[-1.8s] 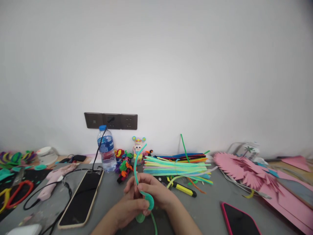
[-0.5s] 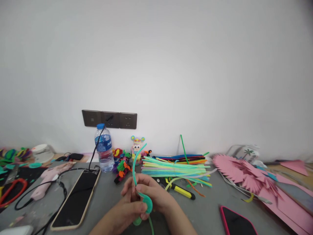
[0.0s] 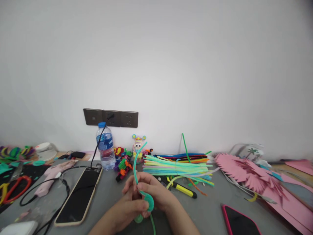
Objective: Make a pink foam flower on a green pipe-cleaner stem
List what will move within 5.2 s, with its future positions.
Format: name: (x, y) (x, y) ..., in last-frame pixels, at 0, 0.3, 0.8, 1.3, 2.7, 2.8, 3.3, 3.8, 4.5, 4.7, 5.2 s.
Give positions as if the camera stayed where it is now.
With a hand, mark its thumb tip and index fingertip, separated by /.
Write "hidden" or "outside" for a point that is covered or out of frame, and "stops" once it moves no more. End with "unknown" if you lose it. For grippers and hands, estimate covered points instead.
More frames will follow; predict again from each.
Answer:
left hand: (149, 203)/(147, 193) (150, 203)/(148, 190) (150, 205)/(149, 191) (151, 204)/(148, 192) (151, 207)/(145, 199) (151, 207)/(146, 198) (150, 206)/(146, 199) stops

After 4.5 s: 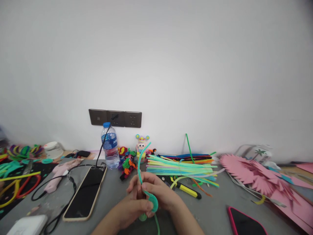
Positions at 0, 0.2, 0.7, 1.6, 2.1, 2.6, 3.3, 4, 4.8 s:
teal pipe cleaner with coiled end: (153, 200) (153, 200) (153, 200) (153, 200) (152, 201) (152, 200) (153, 202) (149, 172) (144, 169)
left hand: (154, 205)/(151, 200) (154, 206)/(151, 199) (154, 205)/(151, 199) (155, 205)/(151, 195) (155, 205)/(149, 200) (153, 205)/(151, 194) (155, 206)/(148, 207) (145, 172)/(146, 172) (142, 172)/(139, 170)
right hand: (143, 186)/(136, 190) (143, 186)/(136, 190) (143, 187)/(135, 190) (142, 187)/(136, 191) (142, 186)/(139, 189) (141, 187)/(140, 191) (141, 190)/(136, 193) (155, 159)/(155, 162) (153, 161)/(153, 164)

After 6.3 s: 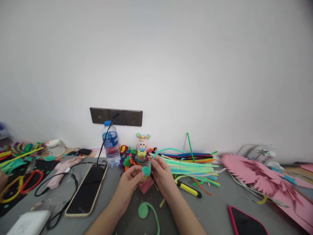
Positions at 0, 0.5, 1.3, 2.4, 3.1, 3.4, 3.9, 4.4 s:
teal pipe cleaner with coiled end: (146, 171) (147, 170) (146, 170) (148, 176) (151, 181) (153, 183) stops
left hand: (146, 172)/(144, 172) (147, 173)/(144, 175) (145, 171)/(143, 167) (148, 176)/(142, 178) (152, 180)/(145, 184) (154, 184)/(147, 187) stops
right hand: (152, 160)/(152, 160) (152, 159)/(153, 160) (152, 160)/(153, 161) (149, 163)/(150, 163) (146, 166)/(146, 168) (146, 168)/(148, 172) (149, 169)/(150, 172) (149, 167)/(151, 170)

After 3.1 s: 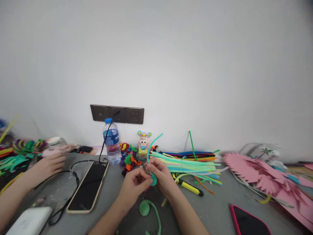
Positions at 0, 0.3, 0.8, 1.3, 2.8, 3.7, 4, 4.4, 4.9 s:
teal pipe cleaner with coiled end: (153, 179) (155, 181) (155, 183) (157, 183) (146, 156) (144, 166) (143, 172) (139, 177) (139, 193)
left hand: (154, 178)/(146, 182) (156, 182)/(149, 185) (156, 184)/(148, 186) (157, 183)/(149, 184) (140, 164)/(144, 168) (142, 166)/(144, 170) (140, 163)/(144, 170) (141, 165)/(141, 171) (146, 172)/(146, 170)
right hand: (147, 164)/(148, 166) (148, 167)/(150, 170) (151, 167)/(152, 171) (150, 165)/(153, 169) (157, 158)/(158, 158) (157, 157)/(154, 160) (155, 159)/(153, 160) (153, 161)/(151, 163) (144, 168)/(146, 174)

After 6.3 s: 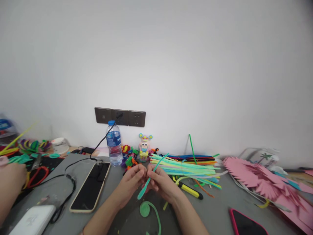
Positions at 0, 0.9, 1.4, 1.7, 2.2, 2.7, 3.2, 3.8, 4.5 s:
teal pipe cleaner with coiled end: (142, 193) (146, 169) (151, 161) (157, 158) (154, 156) (151, 152) (147, 163) (147, 183) (149, 175)
rolled pink foam piece: (148, 186) (148, 186) (148, 186) (148, 186) (149, 186) (144, 172) (140, 172) (136, 174) (130, 176)
left hand: (145, 171)/(145, 178) (139, 165)/(137, 170) (129, 158)/(130, 160) (140, 167)/(142, 168) (146, 192)/(151, 184) (144, 174)/(146, 170) (148, 174)/(136, 173) (149, 174)/(137, 179) (145, 171)/(130, 181)
right hand: (147, 170)/(150, 176) (156, 160)/(157, 160) (162, 156)/(163, 159) (168, 154)/(165, 158) (164, 156)/(166, 161) (162, 157)/(162, 156) (158, 159)/(157, 159) (155, 167)/(152, 165) (158, 163)/(157, 164)

